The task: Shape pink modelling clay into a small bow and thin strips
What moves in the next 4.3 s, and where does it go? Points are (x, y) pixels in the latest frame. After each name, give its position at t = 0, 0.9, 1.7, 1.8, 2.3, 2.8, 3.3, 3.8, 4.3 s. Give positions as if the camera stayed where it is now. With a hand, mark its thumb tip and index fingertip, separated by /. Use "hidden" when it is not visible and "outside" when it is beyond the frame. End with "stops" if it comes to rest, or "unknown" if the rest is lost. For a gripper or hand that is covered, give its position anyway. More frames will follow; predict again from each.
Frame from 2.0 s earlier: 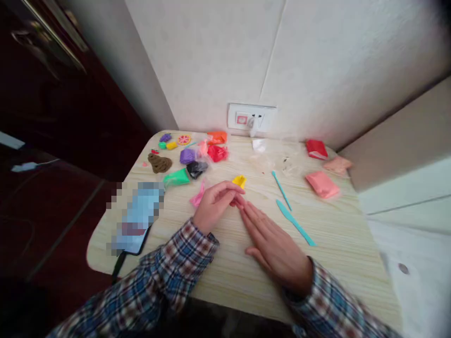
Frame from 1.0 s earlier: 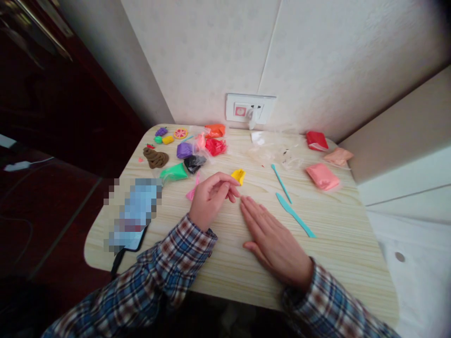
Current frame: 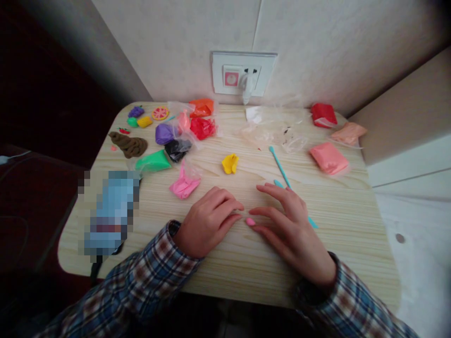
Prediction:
small piece of pink modelling clay: (250, 222) (249, 212) (249, 212) (248, 212) (249, 213) (258, 217) (263, 227) stops
left hand: (240, 213)/(243, 211) (248, 214)/(248, 209) (247, 212)/(247, 212) (246, 212)/(247, 213) (250, 212)/(247, 213) (261, 220)/(257, 215) (267, 232)/(261, 230) (269, 231)/(263, 227) (268, 232)/(264, 227)
right hand: (256, 225)/(252, 215) (264, 216)/(257, 207) (274, 220)/(257, 211) (274, 222)/(256, 214) (275, 219)/(260, 210) (259, 222)/(258, 210) (264, 227)/(263, 220) stops

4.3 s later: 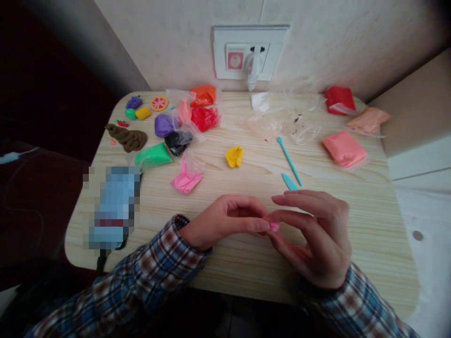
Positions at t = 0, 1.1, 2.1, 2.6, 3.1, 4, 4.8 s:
small piece of pink modelling clay: (273, 226) (273, 228) (268, 222) (260, 214) (268, 221) stops
left hand: (276, 231)/(271, 225) (275, 233)/(272, 228) (278, 227)/(271, 223) (271, 215)/(266, 216) (275, 225)/(269, 226) stops
right hand: (269, 222)/(270, 220) (269, 223)/(267, 221) (270, 219)/(272, 217) (271, 224)/(269, 217) (265, 225)/(261, 211) (269, 219)/(268, 215) (267, 220)/(267, 215)

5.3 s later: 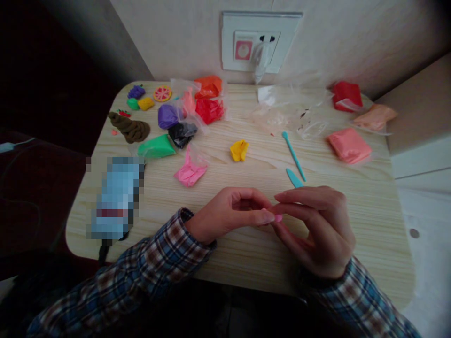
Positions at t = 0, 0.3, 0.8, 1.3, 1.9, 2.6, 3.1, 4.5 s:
left hand: (280, 222)/(276, 217) (280, 221)/(279, 218) (275, 219)/(277, 217) (278, 221)/(275, 220) (278, 227)/(275, 221) (279, 224)/(276, 220) (279, 222)/(277, 215) (275, 218)/(276, 195)

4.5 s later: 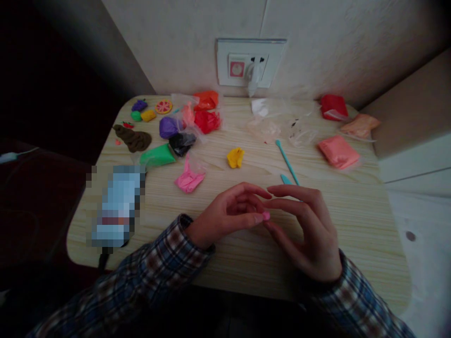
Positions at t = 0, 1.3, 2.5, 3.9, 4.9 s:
small piece of pink modelling clay: (266, 216) (269, 220) (264, 214) (263, 222) (277, 246)
left hand: (269, 222)/(270, 199) (272, 229)/(268, 222) (280, 227)/(261, 217) (279, 237)/(261, 226) (290, 275)/(270, 251)
right hand: (268, 222)/(266, 208) (272, 225)/(274, 217) (271, 225)/(279, 214) (272, 224)/(273, 215) (279, 243)/(269, 243)

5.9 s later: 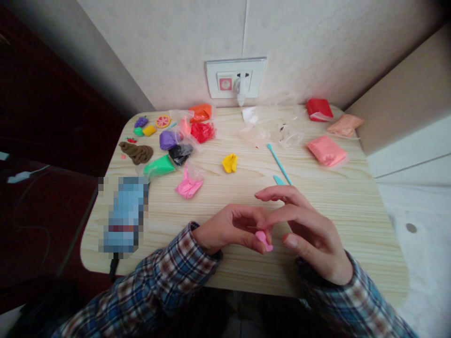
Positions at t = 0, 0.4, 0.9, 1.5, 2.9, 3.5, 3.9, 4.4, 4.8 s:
small piece of pink modelling clay: (264, 241) (256, 217) (264, 229) (264, 219) (270, 221) (268, 222) stops
left hand: (273, 258)/(261, 244) (266, 227)/(254, 219) (271, 235)/(264, 236) (270, 225)/(264, 219) (267, 231)/(268, 220) (265, 222)/(261, 221) (267, 223)/(258, 221) (263, 221)/(258, 220) (265, 236)/(262, 212)
right hand: (279, 242)/(262, 231) (270, 229)/(267, 217) (281, 238)/(273, 214) (265, 236)/(262, 205) (271, 220)/(270, 217) (269, 222)/(267, 219) stops

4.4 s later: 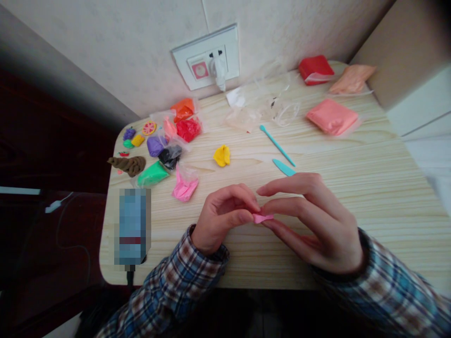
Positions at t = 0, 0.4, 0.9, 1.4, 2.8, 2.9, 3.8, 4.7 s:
small piece of pink modelling clay: (263, 218) (262, 217) (257, 212) (263, 227) (259, 216) (258, 215) (259, 217) (265, 215)
left hand: (257, 217)/(254, 215) (259, 235)/(258, 205) (262, 218)/(256, 209) (268, 236)/(264, 227) (262, 224)/(260, 204) (260, 221)/(258, 203) (261, 221)/(257, 203) (269, 224)/(265, 216)
right hand: (266, 216)/(259, 214) (267, 215)/(261, 216) (275, 215)/(268, 209) (275, 225)/(276, 233) (273, 221)/(267, 221) (273, 220)/(266, 221) (270, 224)/(264, 215) (269, 216)/(259, 211)

